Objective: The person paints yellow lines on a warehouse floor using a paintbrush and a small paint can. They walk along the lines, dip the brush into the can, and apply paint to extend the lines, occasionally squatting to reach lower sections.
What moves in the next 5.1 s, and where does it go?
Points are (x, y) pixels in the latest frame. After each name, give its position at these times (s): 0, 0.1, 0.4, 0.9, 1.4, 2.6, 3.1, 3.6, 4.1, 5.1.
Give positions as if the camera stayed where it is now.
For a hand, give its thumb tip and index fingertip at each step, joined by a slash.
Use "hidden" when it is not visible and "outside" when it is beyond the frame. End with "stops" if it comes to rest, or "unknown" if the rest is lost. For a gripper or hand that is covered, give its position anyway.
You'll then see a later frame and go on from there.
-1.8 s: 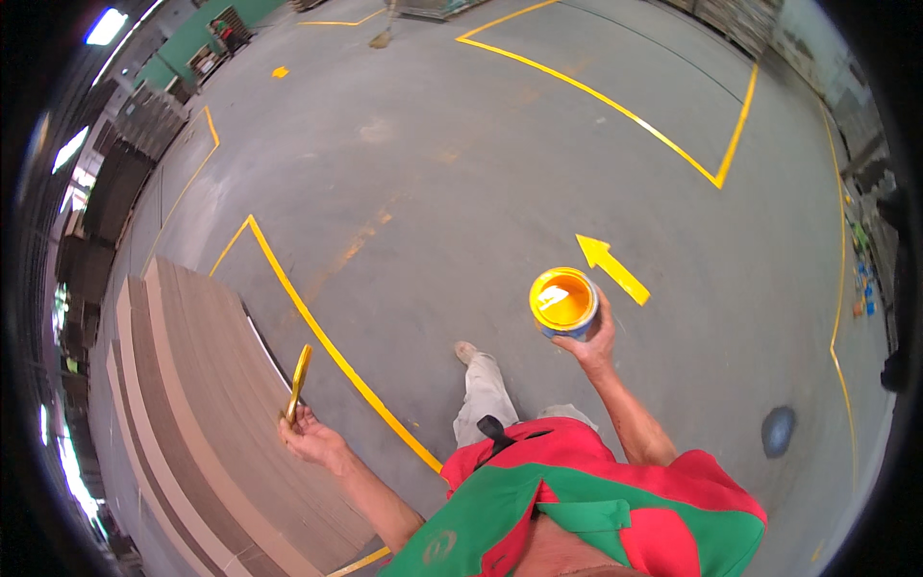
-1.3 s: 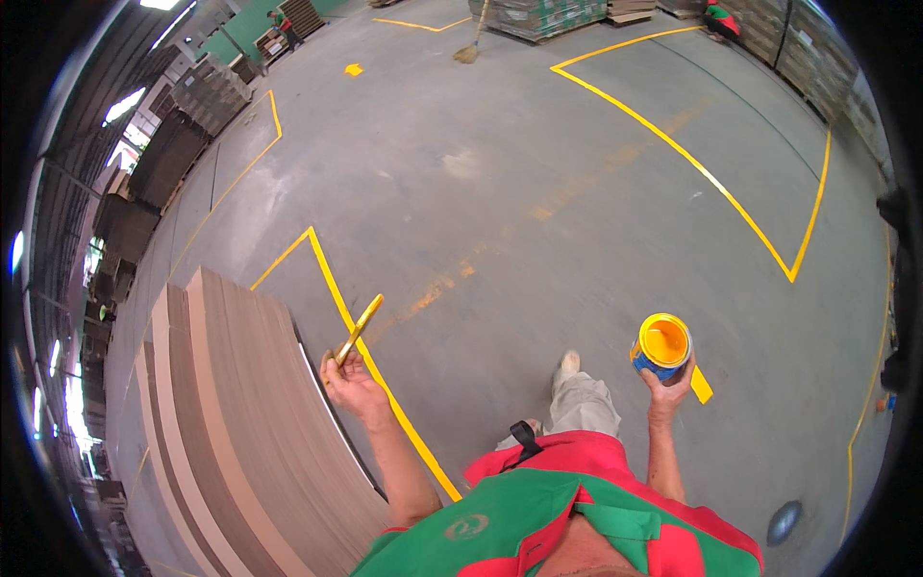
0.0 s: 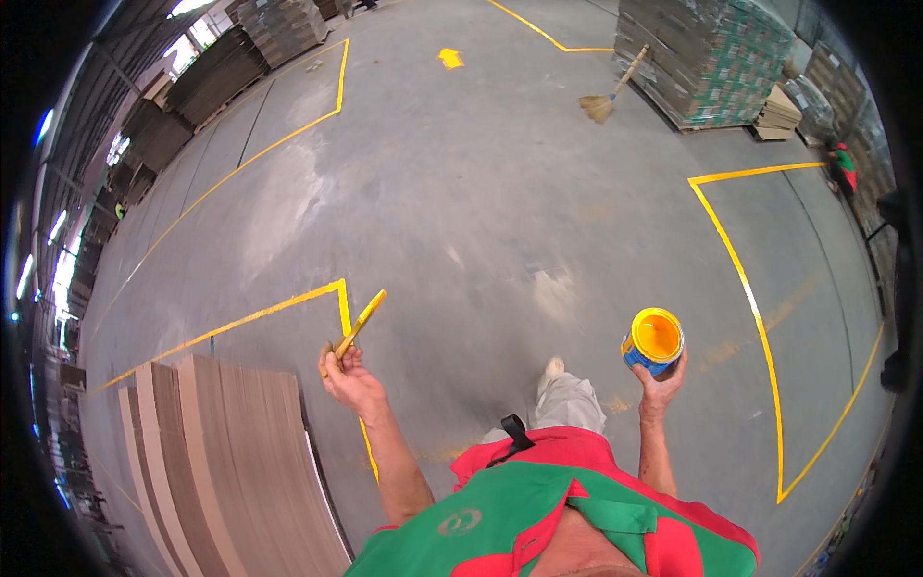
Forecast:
blue can of yellow paint: (653, 342) (635, 301) (571, 192) (483, 102) (470, 74) (410, 24) (387, 18) (371, 14) (360, 12) (349, 1)
yellow paintbrush: (358, 326) (352, 296) (321, 251) (309, 184) (306, 112) (305, 56) (301, 47) (304, 42) (307, 29) (305, 25)
left hand: (329, 354)/(328, 342) (323, 323)/(323, 313) (297, 276)/(300, 271) (288, 199)/(292, 200) (288, 119)/(291, 120) (294, 57)/(295, 59) (292, 47)/(294, 49) (295, 42)/(298, 43) (298, 29)/(300, 30) (298, 24)/(300, 26)
right hand: (634, 366)/(678, 336) (617, 323)/(659, 292) (560, 215)/(592, 181) (476, 120)/(500, 91) (457, 83)/(487, 69) (400, 29)/(421, 20) (380, 22)/(396, 15) (366, 19)/(379, 10) (355, 17)/(368, 8) (346, 5)/outside

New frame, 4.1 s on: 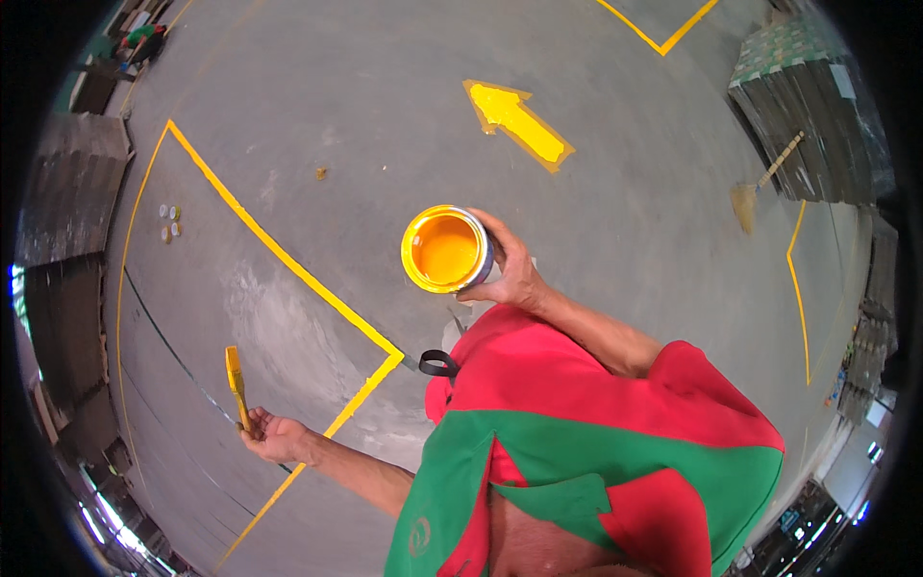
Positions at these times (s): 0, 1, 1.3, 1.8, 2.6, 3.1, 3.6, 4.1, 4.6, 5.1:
blue can of yellow paint: (447, 250) (207, 132) (164, 171) (162, 134) (141, 48) (132, 30) hidden hidden hidden hidden
yellow paintbrush: (238, 388) (143, 287) (115, 259) (115, 232) (77, 177) (68, 141) hidden hidden hidden hidden
left hand: (241, 433)/(240, 418) (136, 315)/(139, 308) (105, 286)/(109, 278) (105, 256)/(109, 251) (66, 195)/(68, 197) (58, 154)/(60, 155) unknown
right hand: (462, 299)/(467, 209) (216, 161)/(216, 100) (171, 196)/(169, 143) (164, 154)/(168, 111) (133, 61)/(151, 33) (122, 41)/(143, 16) unknown

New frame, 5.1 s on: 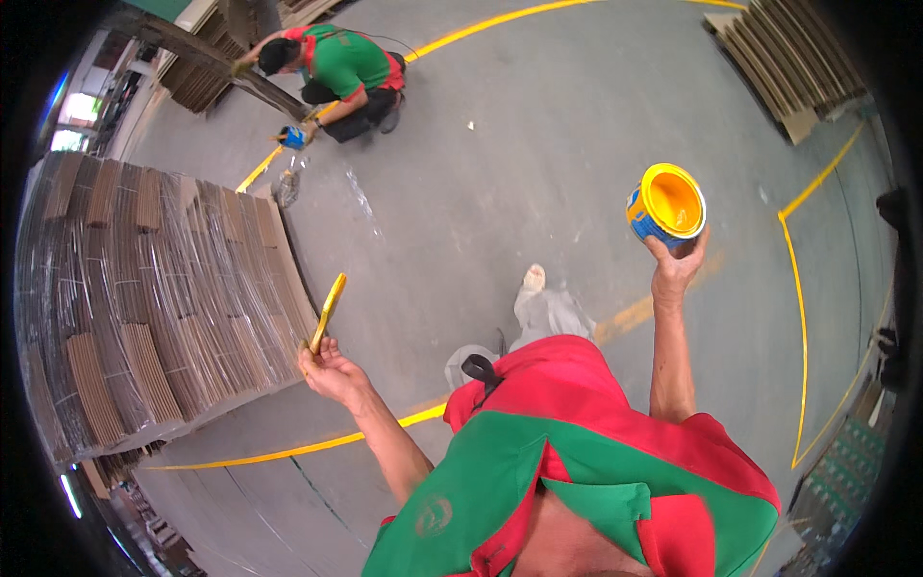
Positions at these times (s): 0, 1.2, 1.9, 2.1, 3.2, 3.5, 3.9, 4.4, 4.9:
blue can of yellow paint: (666, 206) outside outside outside outside outside outside outside outside
yellow paintbrush: (326, 314) (373, 24) outside outside outside outside outside outside outside
left hand: (302, 350)/(304, 339) (345, 33)/(349, 30) outside outside outside outside outside outside outside
right hand: (648, 234)/(692, 203) (544, 4)/outside outside outside outside outside outside outside outside

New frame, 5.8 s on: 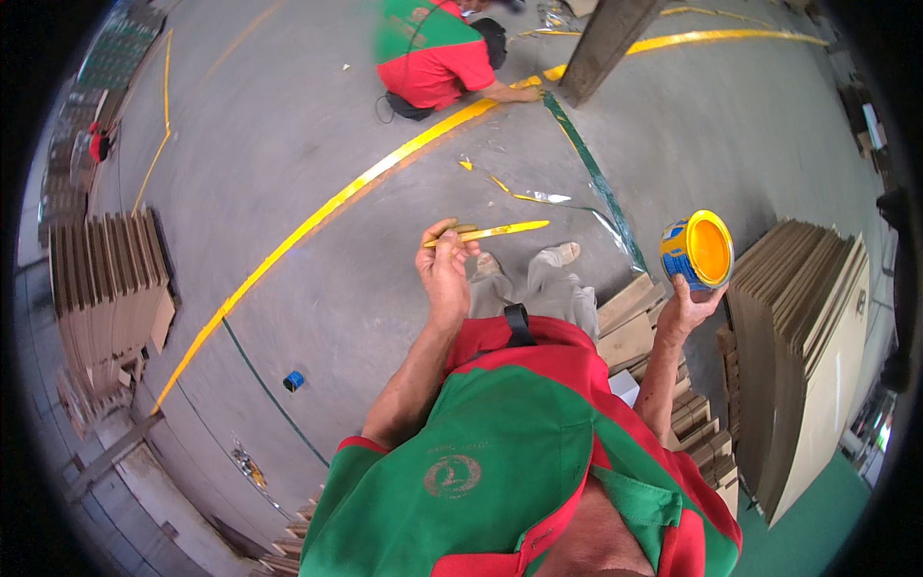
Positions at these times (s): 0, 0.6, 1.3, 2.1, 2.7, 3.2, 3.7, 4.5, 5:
blue can of yellow paint: (697, 251) (654, 180) (663, 194) (661, 200) (650, 193) (631, 192) (630, 193) (622, 192) (622, 201)
yellow paintbrush: (486, 232) (438, 262) (468, 183) (487, 155) (569, 141) (597, 174) (607, 182) (622, 179) (598, 176)
left hand: (450, 231)/(454, 219) (401, 278)/(402, 265) (412, 192)/(418, 172) (427, 162)/(434, 139) (519, 130)/(517, 100) (578, 194)/(592, 158) (593, 204)/(612, 170) (615, 190)/(623, 167) (586, 178)/(592, 157)
right hand: (676, 272)/(719, 257) (637, 215)/(682, 179) (642, 223)/(693, 191) (636, 231)/(689, 197) (619, 232)/(687, 187) (605, 231)/(677, 181) (604, 230)/(672, 179) (607, 231)/(664, 178) (595, 237)/(667, 186)

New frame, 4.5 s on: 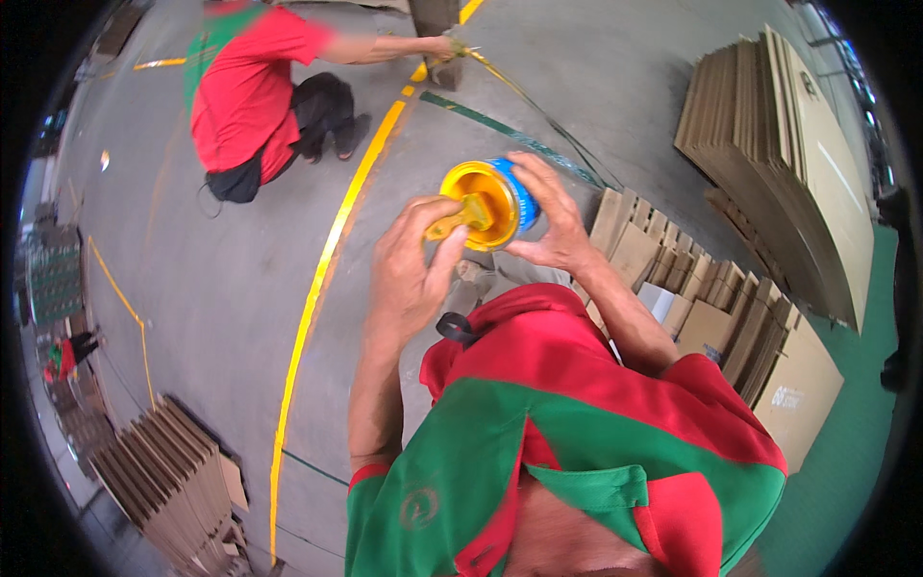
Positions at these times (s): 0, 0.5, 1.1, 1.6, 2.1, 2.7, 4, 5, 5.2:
blue can of yellow paint: (489, 203) (490, 214) (507, 232) (476, 254) (417, 242) (379, 135) (380, 72) (420, 104) (421, 106)
yellow paintbrush: (459, 218) (445, 225) (458, 241) (440, 268) (375, 279) (305, 151) (349, 55) (392, 96) (386, 91)
left hand: (459, 230)/(453, 208) (436, 235)/(431, 215) (448, 252)/(444, 228) (440, 279)/(434, 255) (383, 285)/(366, 263) (287, 167)/(286, 157) (351, 60)/(349, 51) (388, 97)/(388, 94) (383, 92)/(382, 89)
right hand: (502, 237)/(510, 170) (493, 251)/(513, 179) (511, 272)/(537, 201) (490, 289)/(497, 217) (444, 272)/(425, 198) (396, 174)/(390, 94) (388, 88)/(389, 52) (421, 119)/(429, 92) (422, 120)/(430, 94)

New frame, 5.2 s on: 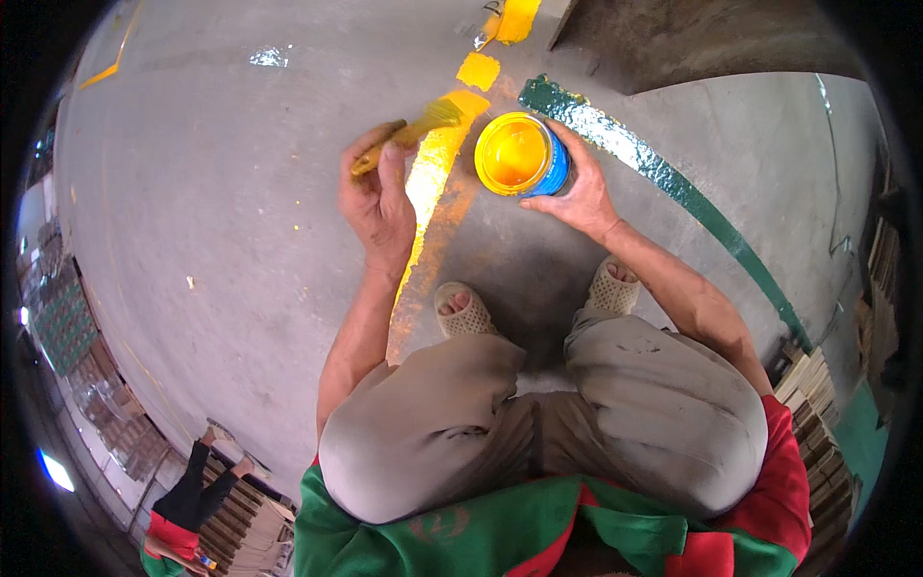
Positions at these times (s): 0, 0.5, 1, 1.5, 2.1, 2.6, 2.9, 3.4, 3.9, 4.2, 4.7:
blue can of yellow paint: (521, 156) (541, 189) (536, 203) (539, 208) (535, 215) (534, 218) stops
yellow paintbrush: (407, 137) (439, 107) (439, 116) (446, 115) (447, 127) (440, 112) (438, 112) (433, 108) (431, 119) (446, 115) (452, 110)
left hand: (396, 145)/(392, 128) (433, 119)/(425, 108) (438, 127)/(429, 115) (447, 129)/(438, 118) (447, 133)/(440, 123) (441, 116)/(436, 107) (437, 120)/(431, 111) (425, 114)/(423, 108) (424, 126)/(421, 120) (444, 123)/(438, 115) (450, 121)/(444, 114)
right hand: (526, 203)/(551, 120) (545, 238)/(568, 154) (543, 253)/(562, 161) (545, 257)/(564, 165) (543, 262)/(562, 171) (542, 265)/(559, 174) (541, 265)/(561, 174) (542, 268)/(557, 179) stops

